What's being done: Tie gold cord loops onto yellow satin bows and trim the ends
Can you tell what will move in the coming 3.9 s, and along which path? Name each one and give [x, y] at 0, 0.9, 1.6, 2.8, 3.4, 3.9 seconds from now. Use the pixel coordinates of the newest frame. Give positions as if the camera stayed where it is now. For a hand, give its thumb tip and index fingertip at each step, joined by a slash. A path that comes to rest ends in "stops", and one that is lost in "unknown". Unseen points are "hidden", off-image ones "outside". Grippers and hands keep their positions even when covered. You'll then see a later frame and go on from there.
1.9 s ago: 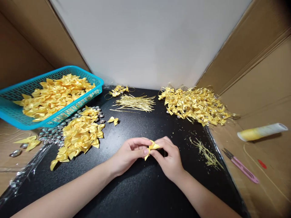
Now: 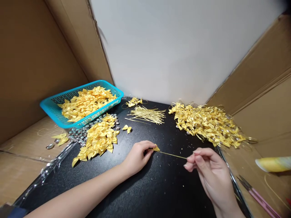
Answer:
yellow satin bow: [156, 148] [155, 148] [158, 146] [158, 146] [156, 154] [165, 152]
long thin gold cord: [173, 155] [162, 157] hidden hidden [158, 146] hidden
left hand: [153, 150]/[159, 149] [122, 127]/[119, 130] [163, 159]/[161, 158] [163, 161]/[165, 161] [156, 143]/[158, 144] [168, 144]/[170, 145]
right hand: [195, 155]/[194, 153] [171, 155]/[168, 157] [163, 163]/[161, 165] [162, 163]/[164, 158] [160, 156]/[157, 152] [161, 156]/[163, 145]

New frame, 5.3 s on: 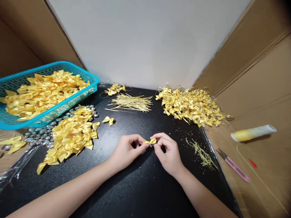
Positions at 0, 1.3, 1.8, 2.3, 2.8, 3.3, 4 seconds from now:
right hand: [155, 145]/[159, 154] [154, 145]/[157, 155] [155, 147]/[152, 154] [151, 148]/[151, 154] [145, 155]/[146, 154] [144, 154]/[146, 154] [155, 149]/[150, 155]

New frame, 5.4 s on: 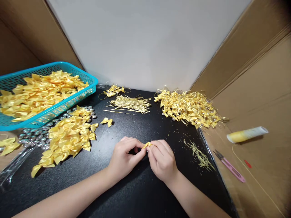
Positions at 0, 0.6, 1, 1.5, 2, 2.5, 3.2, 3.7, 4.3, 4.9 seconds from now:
yellow satin bow: [147, 145] [148, 148] [147, 148] [148, 142] [148, 143] [144, 142] [146, 145] [149, 155] [147, 154] [145, 154]
long thin gold cord: hidden [149, 151] [157, 144] [165, 136] [166, 140] [160, 139] [161, 140] [163, 144] [150, 134] [150, 137]
small silver bell: hidden hidden [147, 151] [148, 144] [147, 145] hidden hidden hidden hidden hidden
left hand: [145, 149]/[145, 152] [146, 150]/[146, 151] [146, 147]/[148, 148] [146, 141]/[145, 145] [148, 142]/[151, 145] [146, 144]/[149, 140] [148, 144]/[151, 144] [152, 154]/[154, 153] [142, 158]/[144, 157] [119, 111]/[119, 113]
right hand: [151, 149]/[147, 154] [152, 146]/[151, 148] [150, 145]/[149, 148] [188, 124]/[187, 127] [183, 124]/[181, 129] [175, 129]/[176, 130] [174, 126]/[176, 128] [178, 126]/[180, 128] [153, 116]/[154, 119] [150, 115]/[151, 114]

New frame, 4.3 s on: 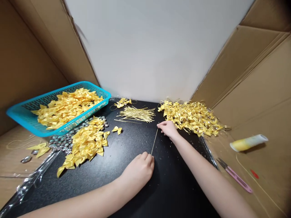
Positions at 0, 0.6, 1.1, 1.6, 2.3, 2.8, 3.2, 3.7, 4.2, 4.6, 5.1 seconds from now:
short gold cord piece: hidden hidden hidden [138, 143] [149, 139] [152, 145] [152, 148] [152, 147] [152, 150] [151, 156] [152, 156]
left hand: [148, 164]/[150, 164] [128, 120]/[127, 122] [129, 120]/[129, 122] [141, 133]/[139, 136] [148, 141]/[147, 146] [150, 144]/[151, 144] [151, 147]/[151, 145] [151, 149]/[152, 146] [149, 149]/[150, 145] [148, 152]/[152, 149] [148, 153]/[152, 149]
right hand: [157, 125]/[158, 127] [154, 124]/[155, 123] [135, 119]/[134, 120] [151, 131]/[150, 133] [156, 146]/[157, 149] [156, 147]/[159, 148] [156, 148]/[160, 150] [157, 149]/[159, 150] [155, 150]/[158, 151] [155, 150]/[154, 154] [154, 149]/[152, 152]

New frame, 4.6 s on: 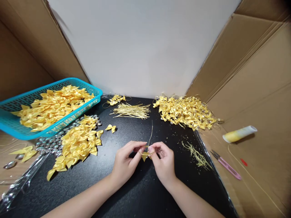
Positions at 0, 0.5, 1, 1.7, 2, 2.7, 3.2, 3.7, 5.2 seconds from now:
yellow satin bow: [145, 156] [145, 156] [145, 156] [147, 155] [146, 153] [144, 150] stops
left hand: [143, 149]/[147, 145] [143, 150]/[147, 146] [143, 149]/[145, 147] [143, 154]/[146, 147] [144, 155]/[144, 154] [146, 154]/[146, 152] [148, 153]/[146, 150] [147, 152]/[145, 152] [143, 150]/[143, 154]

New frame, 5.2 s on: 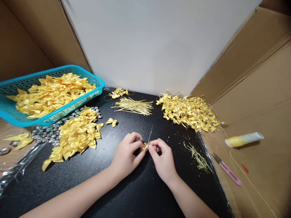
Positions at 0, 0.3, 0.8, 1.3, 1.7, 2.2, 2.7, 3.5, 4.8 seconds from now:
yellow satin bow: [145, 147] [146, 146] [145, 146] [143, 142] [135, 131] [134, 130] [131, 125] [142, 137] [142, 136]
long thin gold cord: [150, 134] [149, 138] [155, 144] [157, 142] [148, 146] [147, 142] [146, 134] [155, 138] [148, 147]
left hand: [145, 148]/[144, 152] [146, 148]/[143, 153] [145, 147]/[141, 152] [142, 143]/[138, 148] [135, 132]/[130, 137] [134, 130]/[130, 136] [130, 127]/[128, 131] [141, 138]/[138, 142] [142, 137]/[137, 141]
right hand: [150, 146]/[148, 151] [151, 143]/[151, 148] [165, 138]/[162, 144] [172, 138]/[169, 143] [156, 157]/[157, 158] [156, 149]/[154, 154] [157, 139]/[158, 143] [174, 131]/[172, 127] [159, 147]/[159, 149]

